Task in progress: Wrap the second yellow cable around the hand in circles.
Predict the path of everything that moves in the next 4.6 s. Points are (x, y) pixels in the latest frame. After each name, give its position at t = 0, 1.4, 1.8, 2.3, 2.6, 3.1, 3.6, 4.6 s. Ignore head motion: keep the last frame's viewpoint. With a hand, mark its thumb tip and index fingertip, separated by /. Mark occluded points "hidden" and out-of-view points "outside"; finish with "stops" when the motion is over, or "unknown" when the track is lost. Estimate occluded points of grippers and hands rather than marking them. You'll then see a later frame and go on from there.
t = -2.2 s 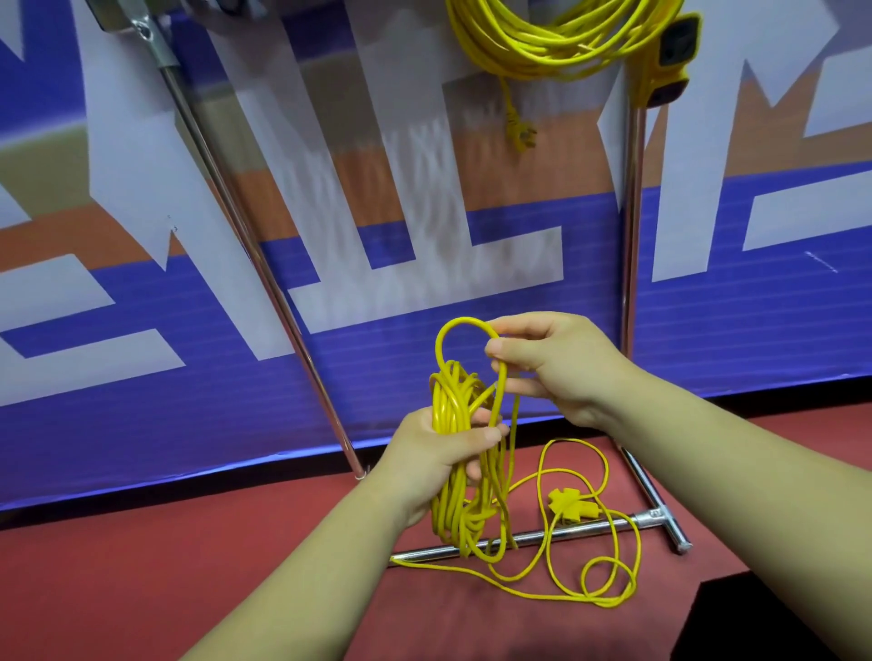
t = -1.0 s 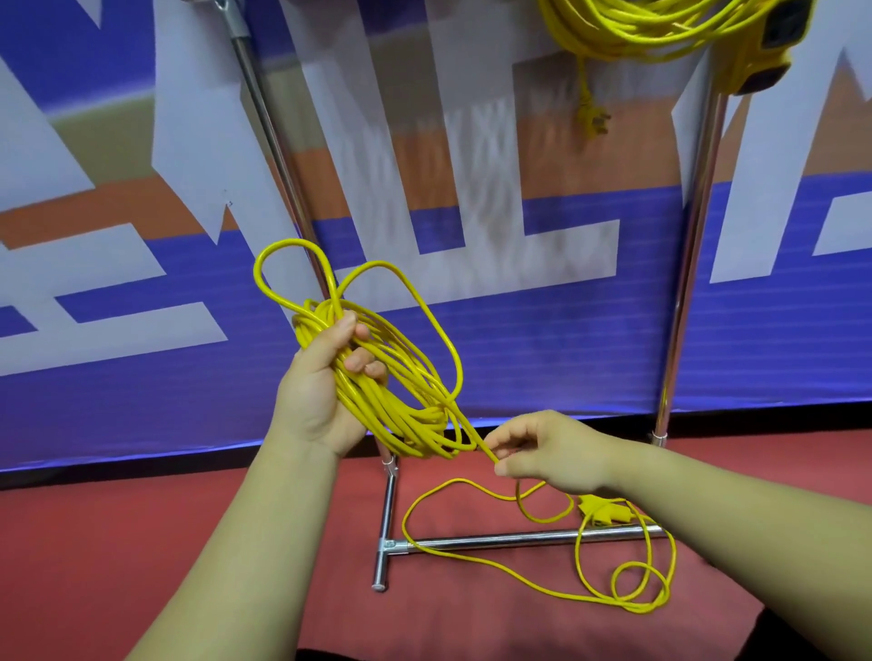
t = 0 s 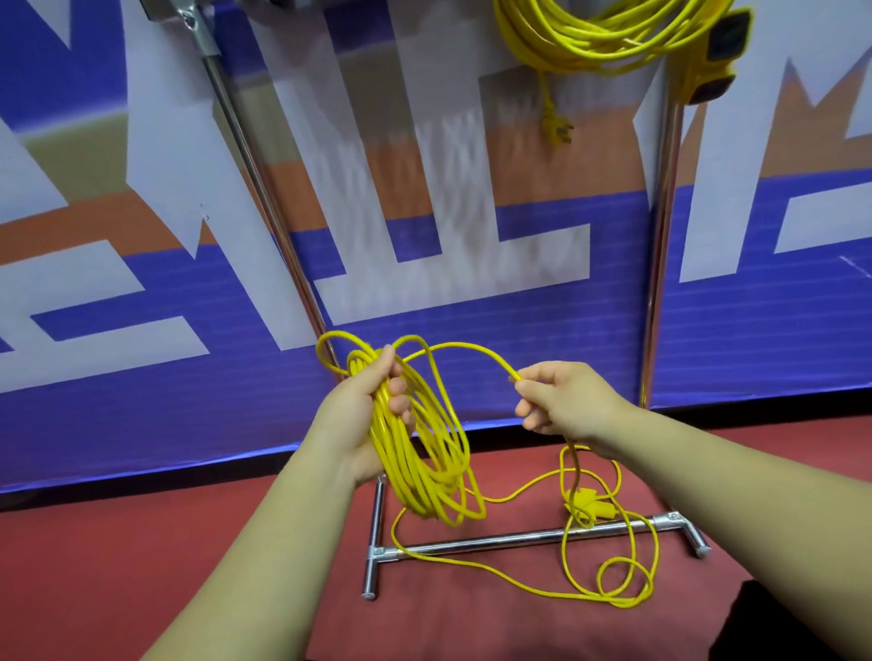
yellow extension cord with multi-outlet end: (411, 439) (391, 435) (457, 481) (396, 417) (367, 432) (360, 423) (367, 427) (448, 476)
left hand: (393, 345)/(402, 366) (410, 379)/(405, 389) (482, 412)/(483, 431) (383, 345)/(391, 355) (360, 370)/(366, 378) (323, 352)/(335, 362) (326, 360)/(335, 365) (462, 386)/(484, 425)
right hand: (521, 383)/(513, 386) (497, 431)/(491, 435) (504, 391)/(502, 393) (532, 403)/(517, 402) (538, 390)/(532, 397) (515, 436)/(511, 440) (540, 412)/(541, 419) (531, 344)/(525, 344)

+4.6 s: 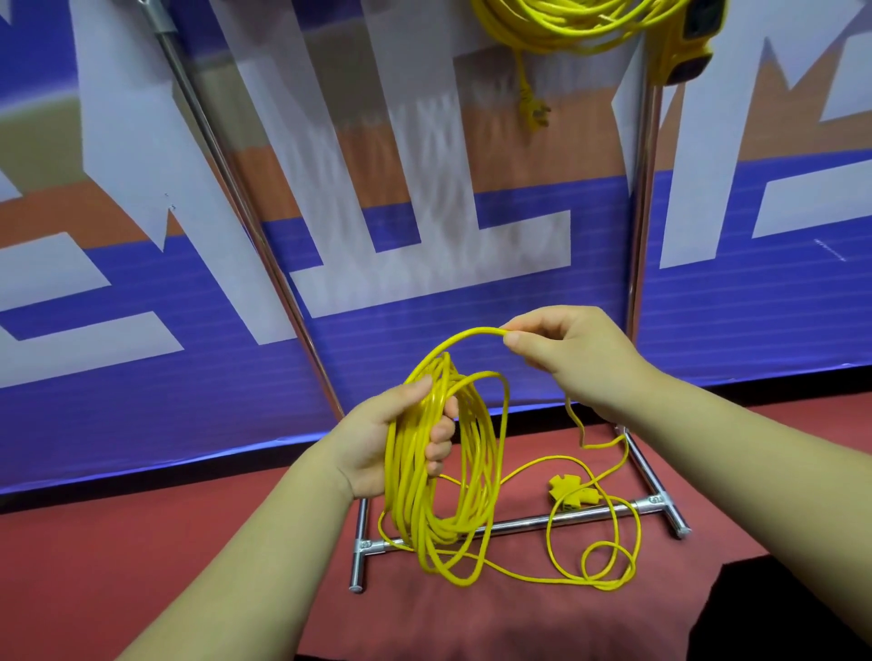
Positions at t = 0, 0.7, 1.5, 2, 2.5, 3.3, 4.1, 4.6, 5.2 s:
yellow extension cord with multi-outlet end: (425, 470) (449, 486) (472, 447) (469, 442) (381, 393) (348, 413) (359, 425) (406, 438) (432, 438)
left hand: (436, 379)/(461, 417) (489, 443)/(476, 444) (495, 403)/(494, 396) (487, 384)/(488, 388) (352, 319)/(358, 324) (292, 329)/(306, 342) (315, 344)/(332, 365) (422, 378)/(429, 402) (436, 362)/(444, 375)
right hand: (508, 334)/(503, 334) (509, 338)/(507, 336) (491, 355)/(492, 343) (499, 335)/(503, 327) (493, 467)/(496, 446) (487, 434)/(484, 429) (502, 498)/(474, 473) (469, 416)/(457, 410) (499, 375)/(516, 366)

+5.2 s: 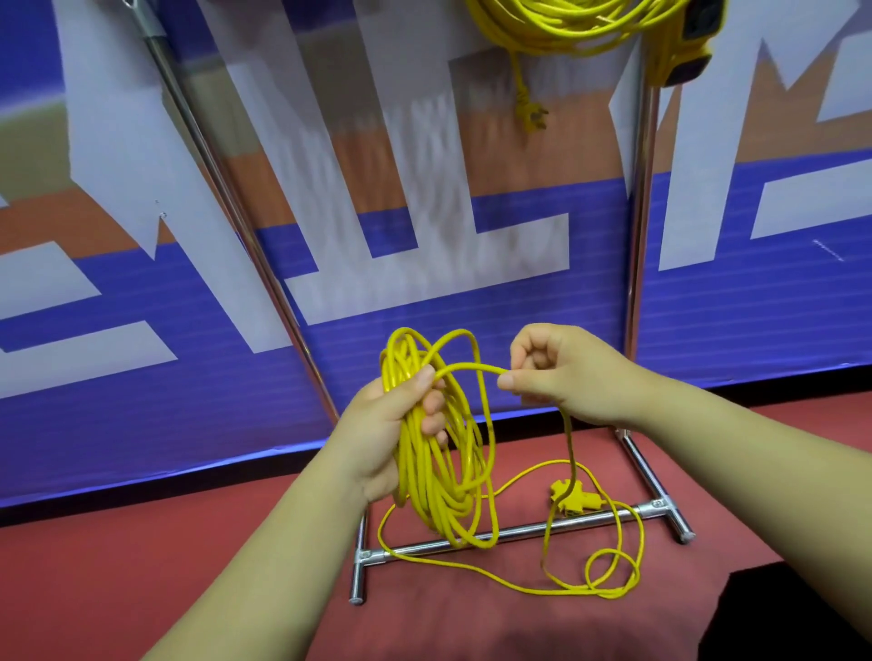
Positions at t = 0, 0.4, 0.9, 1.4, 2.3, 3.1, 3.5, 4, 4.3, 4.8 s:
yellow extension cord with multi-outlet end: (433, 450) (383, 441) (446, 494) (450, 474) (340, 428) (414, 453) (488, 469) (496, 456) (443, 420) (385, 418)
left hand: (436, 372)/(445, 384) (400, 384)/(413, 395) (448, 371)/(469, 405) (462, 376)/(460, 389) (284, 335)/(290, 355) (443, 404)/(444, 401) (527, 433)/(517, 414) (524, 399)/(518, 408) (436, 336)/(448, 351) (346, 326)/(359, 331)
right hand: (501, 384)/(518, 374) (506, 387)/(506, 387) (488, 363)/(490, 360) (500, 348)/(525, 343) (484, 403)/(460, 403) (491, 352)/(481, 329) (514, 324)/(512, 298) (545, 312)/(547, 283) (499, 428)/(510, 402) (457, 457)/(469, 441)

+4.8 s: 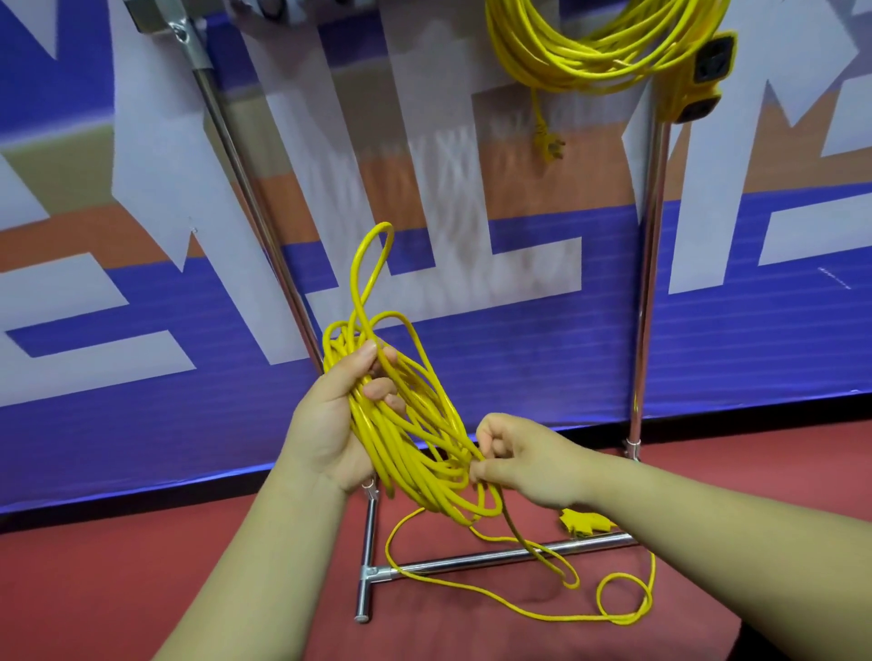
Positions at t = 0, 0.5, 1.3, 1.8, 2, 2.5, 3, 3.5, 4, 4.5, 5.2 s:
yellow extension cord with multi-outlet end: (409, 429) (376, 445) (459, 469) (514, 495) (499, 477) (485, 496) (478, 487) (442, 459) (494, 482) (492, 453) (391, 430)
left hand: (379, 339)/(390, 344) (351, 356)/(357, 365) (470, 401)/(478, 420) (528, 420)/(532, 429) (501, 403)/(500, 414) (501, 419)/(504, 425) (491, 427)/(480, 426) (448, 393)/(444, 400) (535, 451)/(526, 444) (508, 397)/(511, 414) (365, 354)/(379, 358)
right hand: (474, 471)/(487, 455) (546, 476)/(531, 470) (500, 473)/(511, 450) (537, 426)/(559, 398) (567, 418)/(581, 397) (548, 365)/(561, 355) (550, 370)/(578, 369) (531, 406)/(542, 394) (511, 373)/(522, 358) (546, 372)/(574, 363) (506, 434)/(518, 421)

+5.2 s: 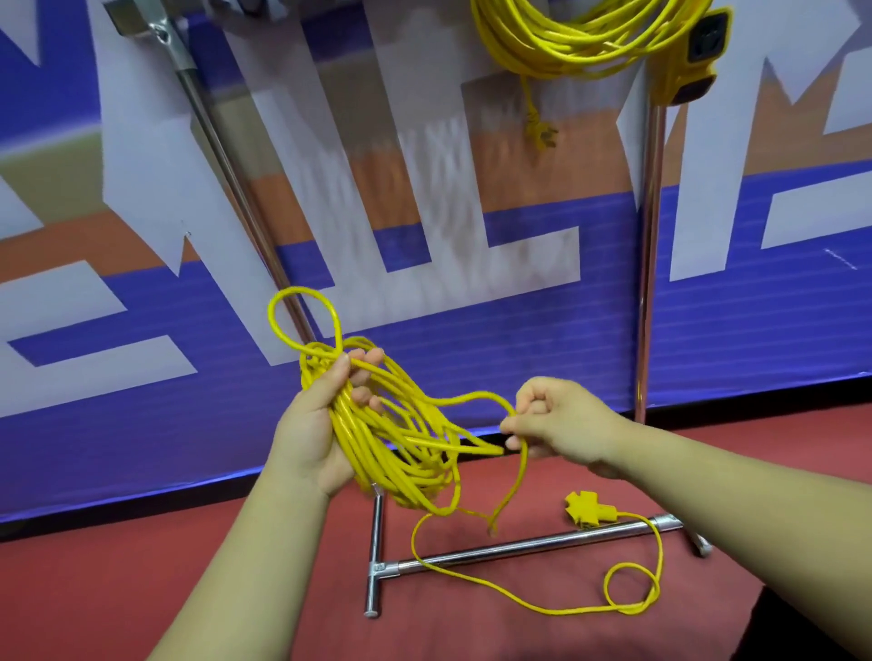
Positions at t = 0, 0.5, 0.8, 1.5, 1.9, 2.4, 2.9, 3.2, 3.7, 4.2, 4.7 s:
yellow extension cord with multi-outlet end: (388, 429) (382, 473) (386, 438) (453, 460) (499, 474) (464, 448) (418, 464) (444, 478) (469, 511) (435, 430) (466, 462)
left hand: (358, 355)/(373, 358) (375, 385)/(371, 404) (365, 360)/(367, 383) (463, 400)/(461, 414) (518, 433)/(527, 415) (467, 377)/(467, 374) (432, 401)/(428, 405) (408, 356)/(447, 403) (497, 439)/(494, 445) (422, 373)/(404, 388) (488, 416)/(491, 414)
right hand: (506, 430)/(518, 416) (555, 424)/(553, 423) (547, 487)/(538, 494) (498, 456)/(505, 436) (514, 414)/(535, 391) (554, 405)/(580, 383) (540, 388)/(534, 382) (535, 391)/(524, 388) (535, 356)/(536, 348) (543, 400)/(549, 389) (516, 362)/(524, 347)

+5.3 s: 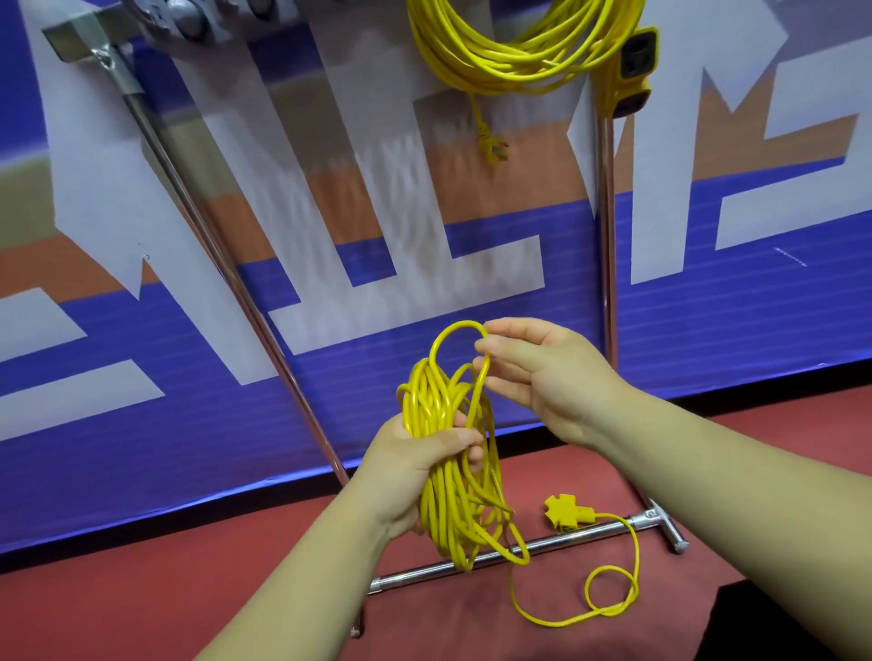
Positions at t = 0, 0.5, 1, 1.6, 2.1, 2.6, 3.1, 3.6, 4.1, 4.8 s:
yellow extension cord with multi-outlet end: (452, 470) (374, 433) (349, 456) (331, 454) (318, 470) (404, 481) (464, 507) (418, 465) (392, 486) (417, 471)
left hand: (476, 440)/(469, 424) (365, 380)/(372, 371) (316, 378)/(323, 387) (289, 371)/(294, 388) (283, 395)/(296, 408) (427, 423)/(430, 439) (481, 454)/(491, 456) (388, 400)/(385, 401) (408, 436)/(395, 446) (456, 417)/(449, 419)
right hand: (483, 341)/(485, 330) (471, 468)/(467, 459) (515, 418)/(507, 412) (469, 534)/(451, 523) (494, 520)/(476, 502) (453, 449)/(454, 435) (476, 426)/(499, 405) (517, 410)/(529, 393) (498, 373)/(505, 362) (485, 376)/(490, 367)

